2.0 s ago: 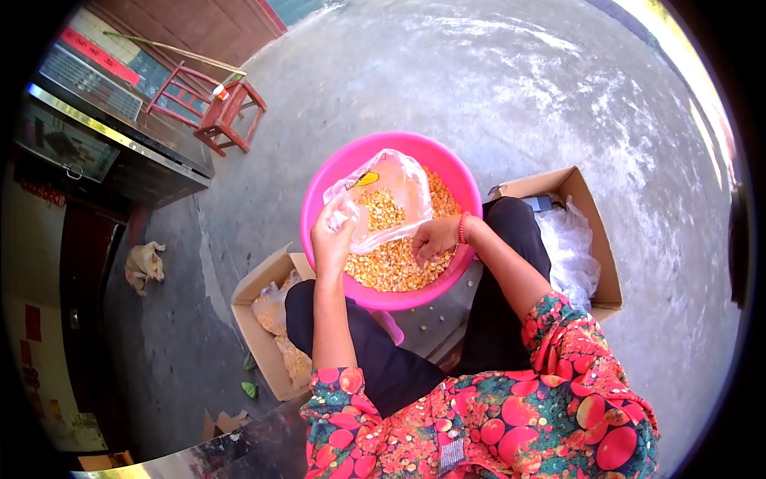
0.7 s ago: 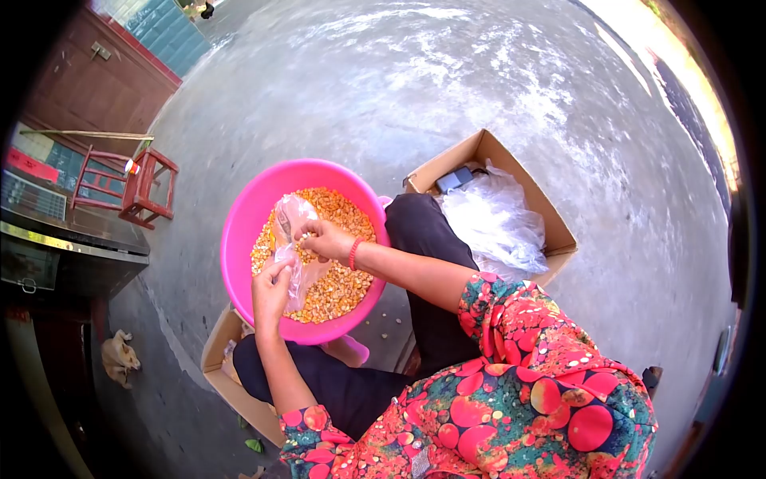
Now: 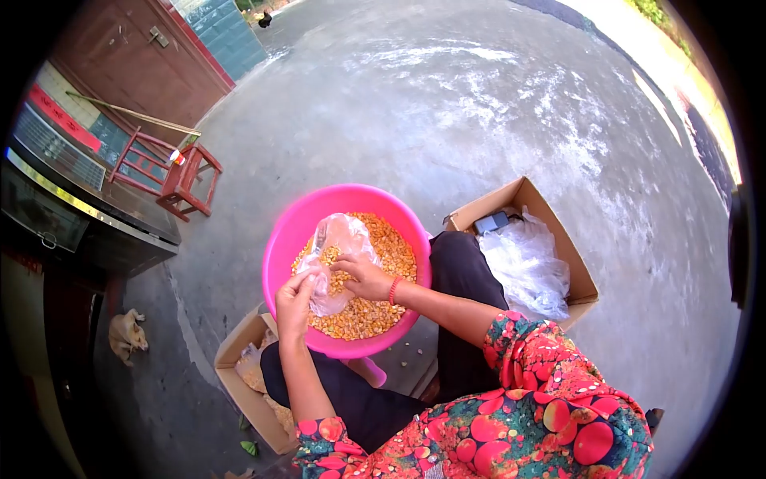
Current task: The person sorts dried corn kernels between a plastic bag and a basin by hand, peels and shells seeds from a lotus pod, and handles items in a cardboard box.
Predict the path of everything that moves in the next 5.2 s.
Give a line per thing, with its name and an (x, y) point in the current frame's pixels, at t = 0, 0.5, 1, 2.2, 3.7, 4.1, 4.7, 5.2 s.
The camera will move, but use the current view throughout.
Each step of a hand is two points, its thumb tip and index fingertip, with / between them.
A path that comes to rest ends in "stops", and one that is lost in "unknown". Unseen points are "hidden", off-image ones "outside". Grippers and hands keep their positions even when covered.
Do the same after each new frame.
clear plastic bag of corn kernels: (336, 261) (318, 262) (321, 258) (329, 262) (349, 267) (346, 268) (343, 270) (339, 267)
left hand: (314, 277)/(319, 270) (292, 279)/(272, 262) (290, 282)/(272, 263) (301, 278)/(278, 260) (325, 297)/(334, 282) (313, 290)/(318, 275) (318, 285)/(317, 272) (308, 283)/(303, 268)
right hand: (347, 283)/(333, 267) (360, 263)/(348, 238) (355, 254)/(342, 240) (363, 311)/(365, 310) (343, 294)/(336, 278) (362, 332)/(359, 334) (367, 333)/(364, 329) (351, 321)/(355, 326)

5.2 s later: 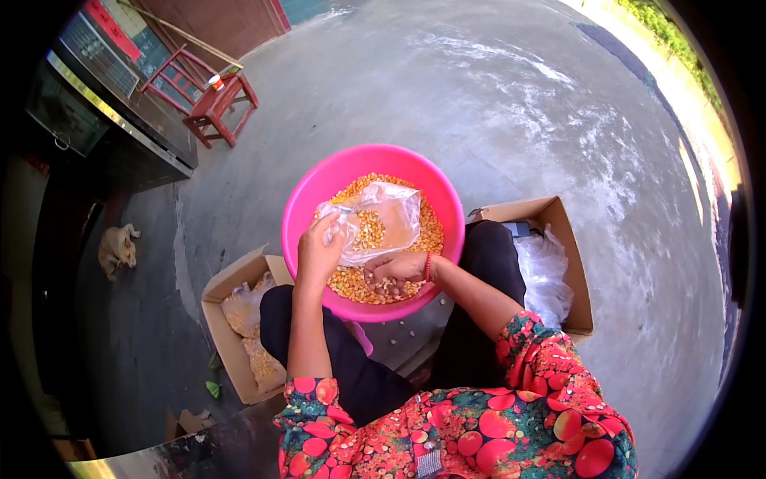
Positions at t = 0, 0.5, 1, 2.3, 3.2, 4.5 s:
clear plastic bag of corn kernels: (373, 224) (362, 225) (362, 224) (357, 223) (341, 230) (352, 227)
left hand: (337, 232)/(336, 215) (325, 230)/(332, 205) (337, 232)/(344, 213) (310, 232)/(316, 220) (313, 231)/(313, 220) (315, 239)/(320, 224)
right hand: (371, 283)/(372, 288) (394, 207)/(390, 218) (377, 207)/(367, 202) (368, 280)/(369, 284) (334, 226)/(328, 219) (380, 262)/(381, 268)

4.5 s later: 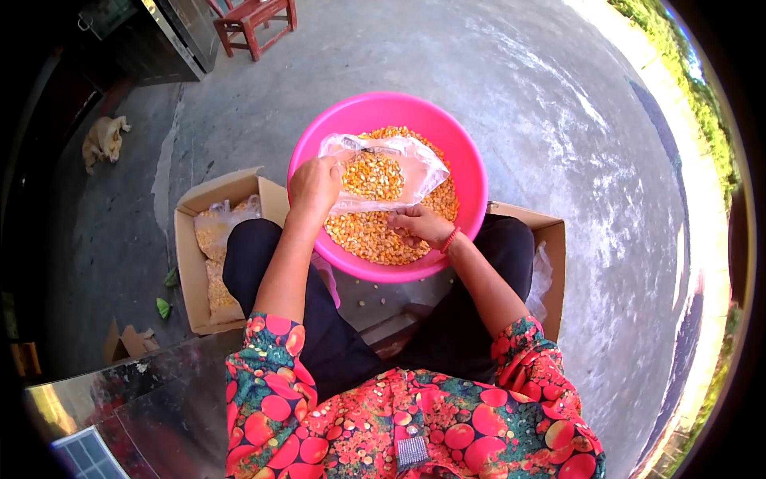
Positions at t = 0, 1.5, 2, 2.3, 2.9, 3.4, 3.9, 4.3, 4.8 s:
left hand: (332, 172)/(342, 158) (340, 171)/(344, 166) (340, 174)/(344, 167) (338, 176)/(344, 163) (351, 156)/(354, 138) (347, 173)/(352, 142) (353, 168)/(357, 146) (341, 169)/(349, 147) (349, 170)/(357, 152)
right hand: (392, 219)/(390, 226) (476, 188)/(431, 189) (487, 262)/(499, 272) (465, 240)/(469, 241) (411, 214)/(406, 209) (391, 239)/(393, 236) (396, 230)/(397, 242) (382, 168)/(375, 164) (377, 250)/(374, 244)

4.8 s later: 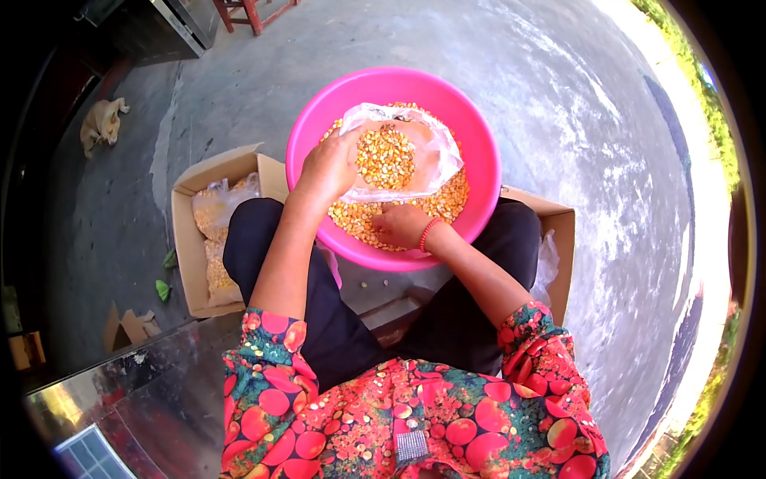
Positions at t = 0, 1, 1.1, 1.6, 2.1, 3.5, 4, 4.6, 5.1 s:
left hand: (352, 149)/(361, 130) (346, 157)/(362, 126) (346, 159)/(363, 128) (344, 157)/(361, 129) (344, 160)/(364, 130) (344, 165)/(367, 133) (348, 163)/(364, 141) (344, 164)/(362, 145) (332, 128)/(339, 104)
right hand: (381, 234)/(377, 227) (402, 162)/(397, 175) (389, 147)/(383, 157) (388, 236)/(381, 234) (388, 237)/(388, 234) (394, 237)/(389, 232) (402, 214)/(397, 216) (436, 139)/(445, 117) (465, 123)/(454, 112)

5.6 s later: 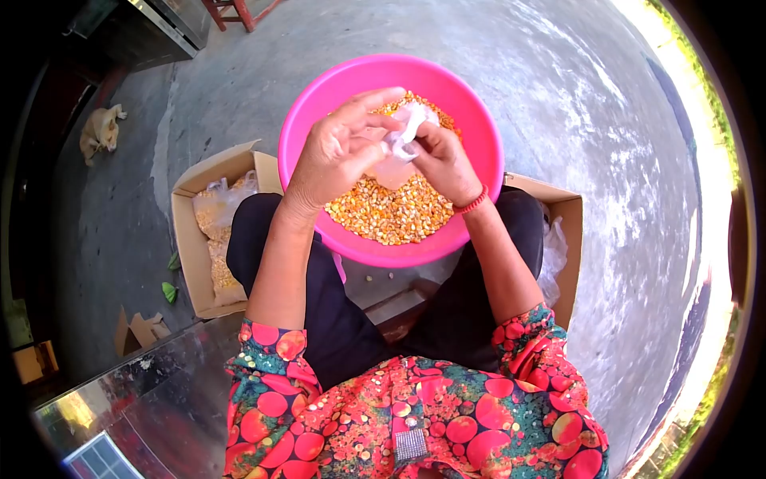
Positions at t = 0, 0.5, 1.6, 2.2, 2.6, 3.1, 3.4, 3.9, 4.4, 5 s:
clear plastic bag of corn kernels: (397, 153) (400, 200) (423, 171) (404, 140) (421, 180) (417, 204) (419, 187) (415, 179) (418, 185) (406, 211)
left hand: (389, 150)/(396, 94) (438, 180)/(438, 149) (423, 191)/(430, 163) (424, 161)/(425, 157) (407, 193)/(408, 172) (419, 208)/(428, 172) (410, 180)/(420, 156) (413, 167)/(423, 146) (420, 180)/(428, 168) (427, 237)/(432, 205)
right hand: (398, 144)/(394, 138) (393, 140)/(374, 139) (428, 179)/(417, 142) (440, 157)/(435, 156) (411, 196)/(385, 151) (429, 208)/(416, 153) (459, 193)/(434, 142) (482, 145)/(468, 118) (508, 130)/(498, 119) (429, 237)/(432, 204)

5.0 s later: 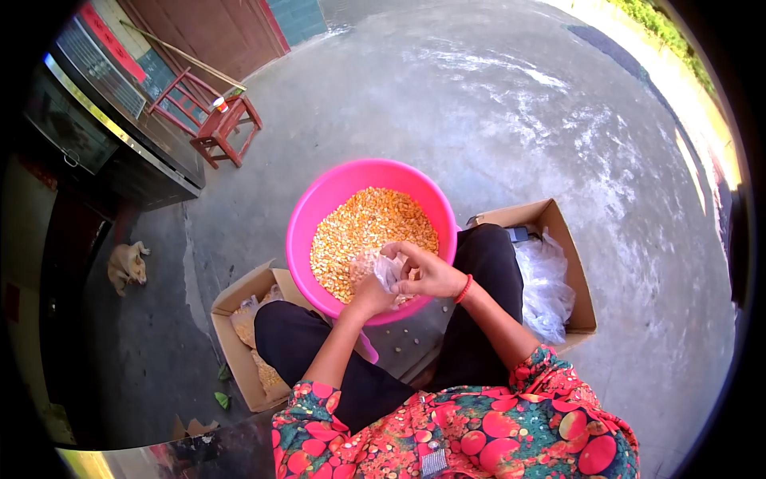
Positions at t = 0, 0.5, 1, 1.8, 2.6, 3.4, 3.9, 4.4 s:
clear plastic bag of corn kernels: (381, 274) (385, 289) (389, 292) (400, 300) (410, 291) (402, 284) (405, 285) (411, 286)
left hand: (409, 290)/(405, 265) (419, 299)/(413, 285) (396, 291)/(396, 285) (401, 300)/(399, 288) (396, 296)/(395, 280) (394, 297)/(393, 283) (396, 299)/(395, 289) (401, 298)/(398, 285)
right hand: (394, 284)/(388, 261) (413, 306)/(412, 303) (433, 316)/(423, 318) (446, 361)/(430, 357) (463, 293)/(456, 281) (507, 292)/(486, 289) unknown

